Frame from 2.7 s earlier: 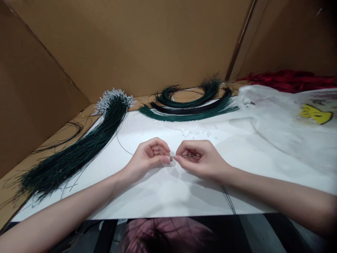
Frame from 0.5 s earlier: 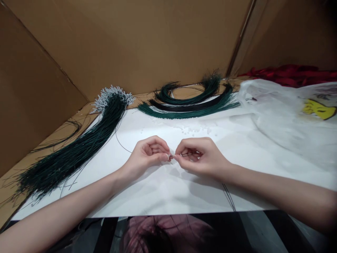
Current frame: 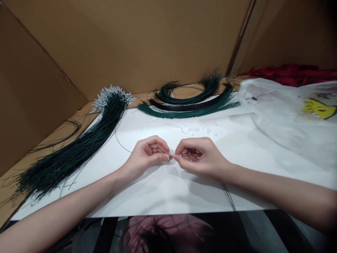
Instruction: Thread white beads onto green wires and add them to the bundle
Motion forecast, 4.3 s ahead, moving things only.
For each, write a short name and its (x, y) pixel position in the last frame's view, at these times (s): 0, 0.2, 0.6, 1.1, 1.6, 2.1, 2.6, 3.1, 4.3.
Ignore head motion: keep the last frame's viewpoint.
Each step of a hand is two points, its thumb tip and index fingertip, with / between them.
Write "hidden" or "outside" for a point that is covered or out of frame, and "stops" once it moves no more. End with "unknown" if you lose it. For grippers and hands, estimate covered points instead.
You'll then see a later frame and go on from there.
white bead: (170, 155) (170, 155) (170, 156) (171, 156) (172, 156) (175, 150) (176, 153) hidden hidden
left hand: (171, 157)/(166, 151) (171, 157)/(166, 151) (171, 157)/(167, 152) (171, 158)/(167, 151) (173, 157)/(169, 152) (175, 153)/(172, 148) (172, 152)/(172, 147) (169, 127)/(170, 127) (168, 149)/(168, 145)
right hand: (179, 159)/(180, 163) (179, 159)/(180, 163) (178, 159)/(180, 162) (178, 160)/(179, 163) (178, 159)/(179, 163) (179, 155)/(178, 150) (181, 154)/(177, 155) (176, 154)/(179, 158) (177, 152)/(179, 155)

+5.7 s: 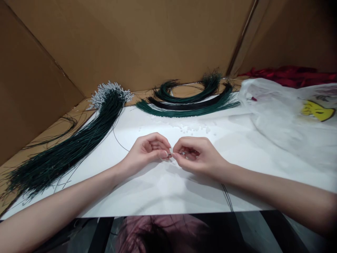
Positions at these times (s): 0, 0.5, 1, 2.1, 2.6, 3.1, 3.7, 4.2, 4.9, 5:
left hand: (169, 153)/(168, 148) (170, 155)/(169, 148) (169, 154)/(169, 147) (171, 156)/(169, 150) (170, 156)/(168, 150) (171, 156)/(169, 150) (171, 156)/(169, 150) (171, 157)/(171, 150) (172, 150)/(172, 142) (171, 151)/(171, 142)
right hand: (177, 157)/(177, 160) (177, 157)/(177, 161) (177, 158)/(178, 161) (178, 159)/(177, 162) (178, 157)/(178, 161) (179, 158)/(178, 162) (178, 158)/(177, 162) (178, 157)/(178, 162) (178, 154)/(177, 152) (178, 153)/(177, 151)

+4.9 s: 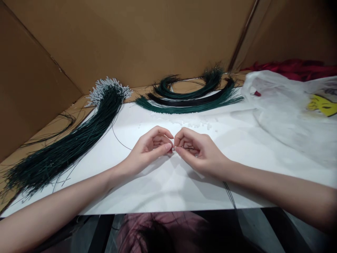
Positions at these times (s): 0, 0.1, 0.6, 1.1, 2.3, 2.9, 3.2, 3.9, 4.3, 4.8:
left hand: (173, 147)/(172, 139) (172, 148)/(171, 139) (173, 147)/(172, 140) (173, 122)/(174, 121) (169, 151)/(166, 139) (170, 153)/(167, 139) (170, 153)/(167, 139) (170, 153)/(167, 140) (171, 154)/(168, 142) (171, 156)/(168, 143)
right hand: (178, 151)/(177, 149) (178, 150)/(178, 148) (181, 149)/(177, 153) (175, 146)/(179, 152) (176, 148)/(178, 152) (177, 150)/(178, 154) stops

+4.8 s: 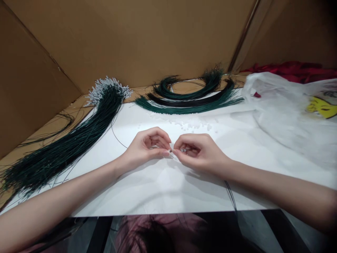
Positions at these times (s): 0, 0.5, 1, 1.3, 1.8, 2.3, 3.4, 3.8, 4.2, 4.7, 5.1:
white bead: (170, 150) (171, 150) (174, 146) (174, 145) (176, 149) hidden hidden hidden hidden hidden hidden
left hand: (172, 157)/(169, 144) (173, 155)/(171, 145) (175, 150)/(174, 145) (173, 146)/(173, 143) (173, 148)/(173, 142) (172, 122)/(172, 123) (171, 147)/(168, 136) (172, 148)/(168, 137) (171, 146)/(169, 135) (172, 147)/(169, 136) (173, 147)/(170, 137)
right hand: (178, 153)/(178, 157) (178, 153)/(178, 157) (179, 150)/(180, 153) (179, 148)/(180, 152) (182, 151)/(178, 152) (177, 147)/(180, 151) (178, 147)/(180, 149) (178, 148)/(180, 150) (178, 148)/(180, 151) stops

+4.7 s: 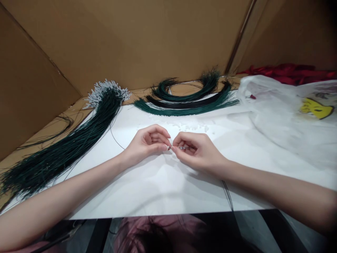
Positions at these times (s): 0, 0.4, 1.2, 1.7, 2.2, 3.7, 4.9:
white bead: (168, 147) (169, 148) (173, 142) hidden hidden hidden hidden
white bead: hidden hidden hidden hidden (169, 119) (171, 144) (171, 144)
left hand: (170, 148)/(167, 138) (171, 149)/(168, 139) (173, 144)/(172, 136) (170, 124)/(171, 123) (169, 118)/(167, 120) (172, 146)/(169, 140) (172, 148)/(169, 141)
right hand: (175, 150)/(177, 153) (175, 151)/(177, 154) (177, 147)/(178, 144) (177, 146)/(179, 151) (177, 146)/(179, 150) (176, 147)/(176, 151) (176, 149)/(176, 153)

